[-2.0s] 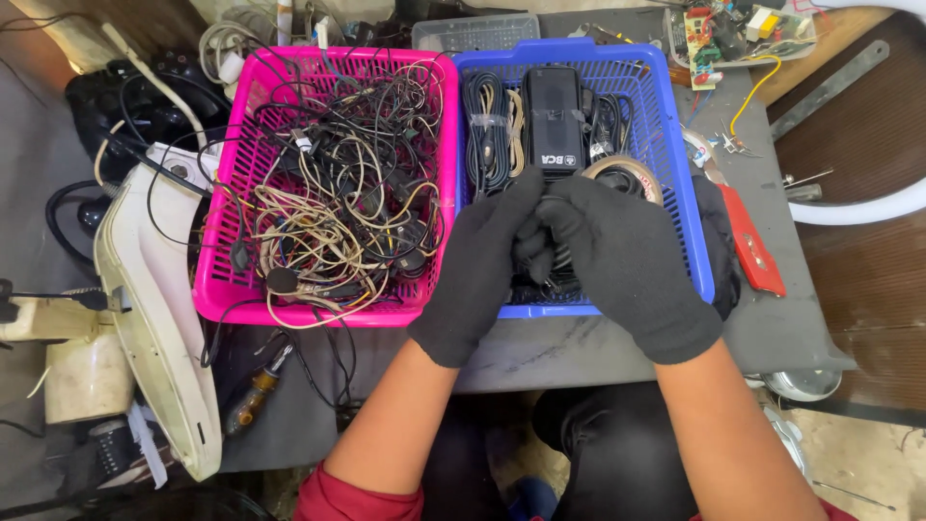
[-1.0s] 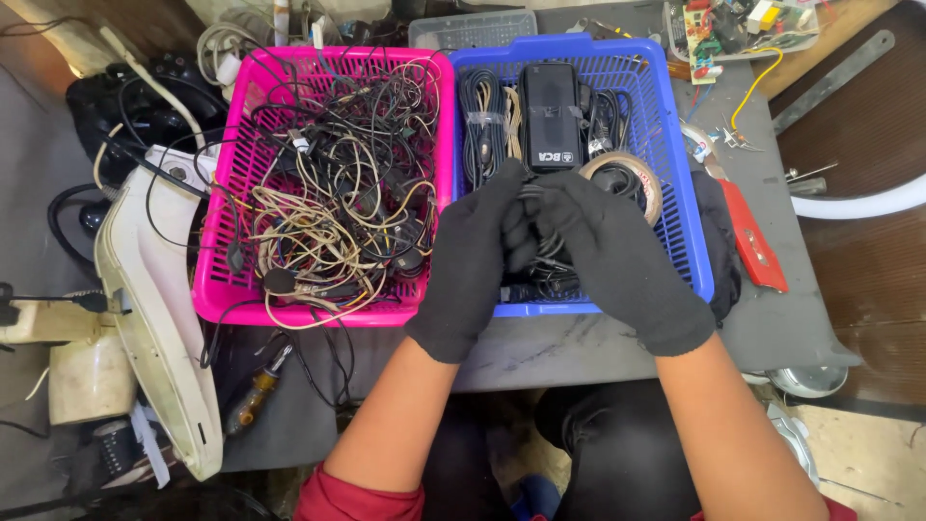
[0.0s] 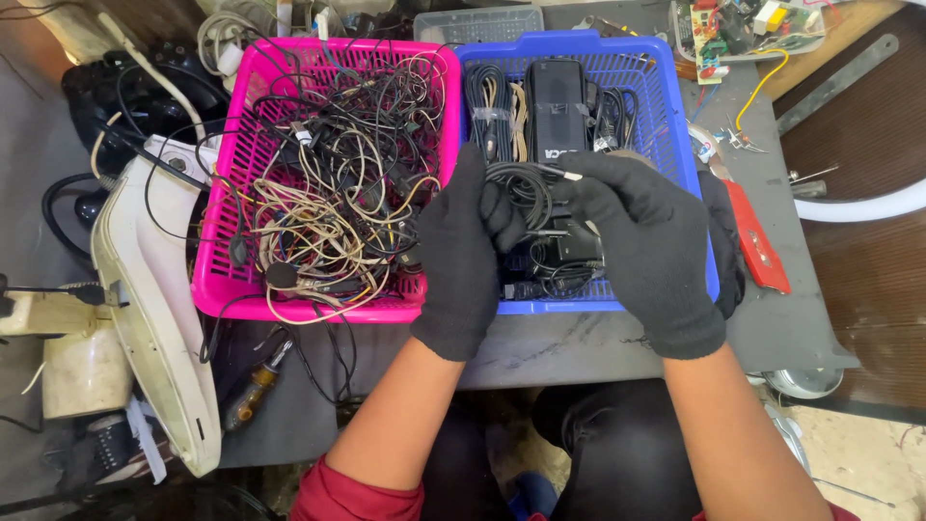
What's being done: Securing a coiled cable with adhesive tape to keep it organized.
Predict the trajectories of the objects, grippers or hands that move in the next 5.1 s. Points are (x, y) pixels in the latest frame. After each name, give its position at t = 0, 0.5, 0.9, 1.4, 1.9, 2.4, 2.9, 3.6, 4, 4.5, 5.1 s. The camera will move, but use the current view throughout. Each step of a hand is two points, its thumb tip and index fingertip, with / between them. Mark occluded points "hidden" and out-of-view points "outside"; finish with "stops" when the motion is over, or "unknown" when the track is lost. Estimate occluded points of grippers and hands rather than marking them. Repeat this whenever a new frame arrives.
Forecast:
coiled black USB cable: (518, 200) (519, 201) (525, 205) (526, 213) (518, 221) (527, 225) (523, 223) (526, 232) (533, 242) (533, 238) (525, 229)
left hand: (471, 149)/(470, 215) (473, 151)/(470, 217) (495, 159)/(483, 226) (538, 167)/(506, 233) (526, 182)/(495, 229) (534, 178)/(505, 223) (511, 175)/(492, 214) (563, 213)/(512, 268) (548, 198)/(523, 246) (547, 194)/(513, 252) (524, 180)/(482, 240)
right hand: (588, 179)/(568, 164) (563, 199)/(553, 152) (525, 221)/(536, 231) (545, 221)/(558, 215) (536, 212)/(515, 211) (546, 219)/(518, 212) (546, 229)/(521, 204) (556, 218)/(526, 205) (565, 227)/(548, 206) (581, 175)/(570, 156) (579, 230)/(590, 254)

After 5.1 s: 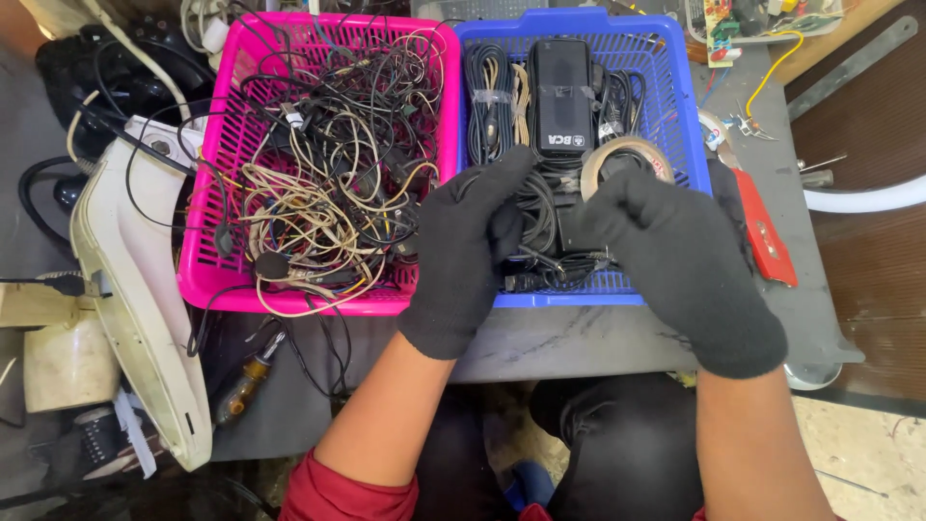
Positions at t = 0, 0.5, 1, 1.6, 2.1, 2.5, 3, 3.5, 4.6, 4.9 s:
coiled black USB cable: (524, 211) (514, 195) (515, 190) (516, 183) (513, 177) (512, 182) (522, 191) (532, 189) (545, 195) (547, 192)
left hand: (524, 158)/(479, 222) (504, 143)/(473, 222) (485, 141)/(471, 206) (460, 131)/(471, 209) (452, 135)/(470, 204) (454, 137)/(463, 208) (464, 139)/(478, 221) (484, 160)/(506, 186) (522, 156)/(510, 216) (514, 152)/(536, 201)
right hand: (581, 213)/(591, 239) (536, 230)/(560, 238) (556, 189)/(546, 205) (551, 178)/(585, 229) (557, 176)/(564, 161) (537, 192)/(548, 183) (539, 187)/(520, 160) (568, 167)/(540, 146) (553, 189)/(536, 149) (564, 187)/(536, 151)

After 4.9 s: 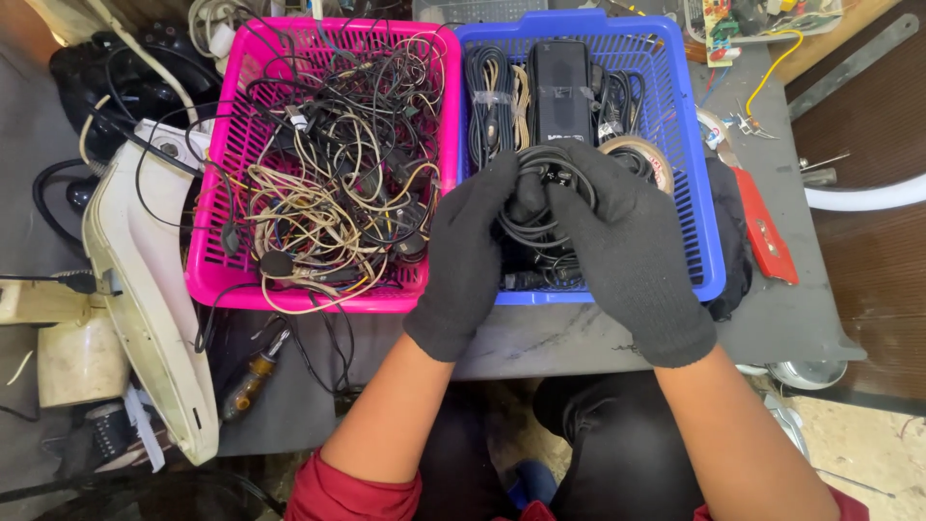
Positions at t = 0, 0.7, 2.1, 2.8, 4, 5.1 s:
coiled black USB cable: (544, 197) (541, 191) (529, 188) (533, 168) (511, 179) (526, 194)
left hand: (511, 159)/(533, 206) (514, 160)/(522, 200) (485, 168)/(497, 208) (488, 156)/(507, 204) (455, 150)/(501, 181) (481, 147)/(505, 196)
right hand: (561, 192)/(534, 157) (558, 177)/(542, 138) (544, 191)/(534, 197) (561, 184)/(566, 125) (543, 178)/(530, 202) (559, 171)/(537, 200)

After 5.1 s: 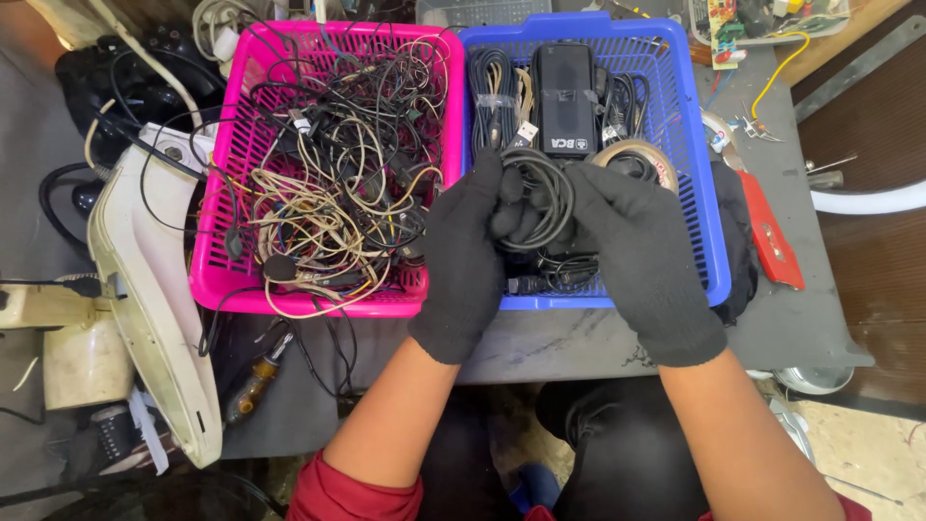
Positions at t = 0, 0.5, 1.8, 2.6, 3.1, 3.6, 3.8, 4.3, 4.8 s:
coiled black USB cable: (532, 200) (553, 224) (537, 216) (498, 203) (503, 199) (517, 200) (520, 201) (533, 196) (540, 198)
left hand: (488, 152)/(511, 201) (523, 169)/(532, 224) (513, 154)/(501, 229) (456, 152)/(453, 220) (461, 149)/(460, 222) (477, 145)/(473, 207) (485, 142)/(475, 210) (501, 136)/(479, 217) (508, 142)/(495, 222)
right hand: (566, 177)/(543, 205) (587, 169)/(567, 191) (565, 175)/(561, 213) (608, 171)/(564, 213) (540, 217)/(570, 241) (546, 208)/(570, 251) (550, 210)/(582, 252) (567, 196)/(555, 232) (569, 193)/(561, 218)

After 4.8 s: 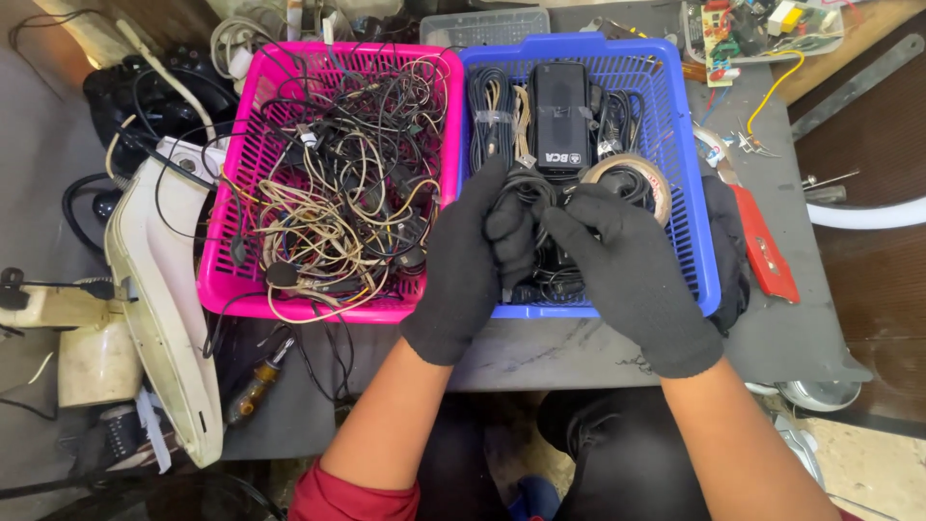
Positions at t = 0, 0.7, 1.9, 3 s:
coiled black USB cable: (527, 208) (559, 171) (493, 157) (488, 155)
roll of clear adhesive tape: (625, 195) (625, 195) (612, 203) (590, 226)
left hand: (494, 156)/(482, 232) (499, 157)/(539, 157) (513, 179)/(497, 220) (511, 175)/(497, 220)
right hand: (554, 203)/(548, 228) (589, 179)/(575, 190) (605, 186)/(585, 161) (591, 211)/(595, 212)

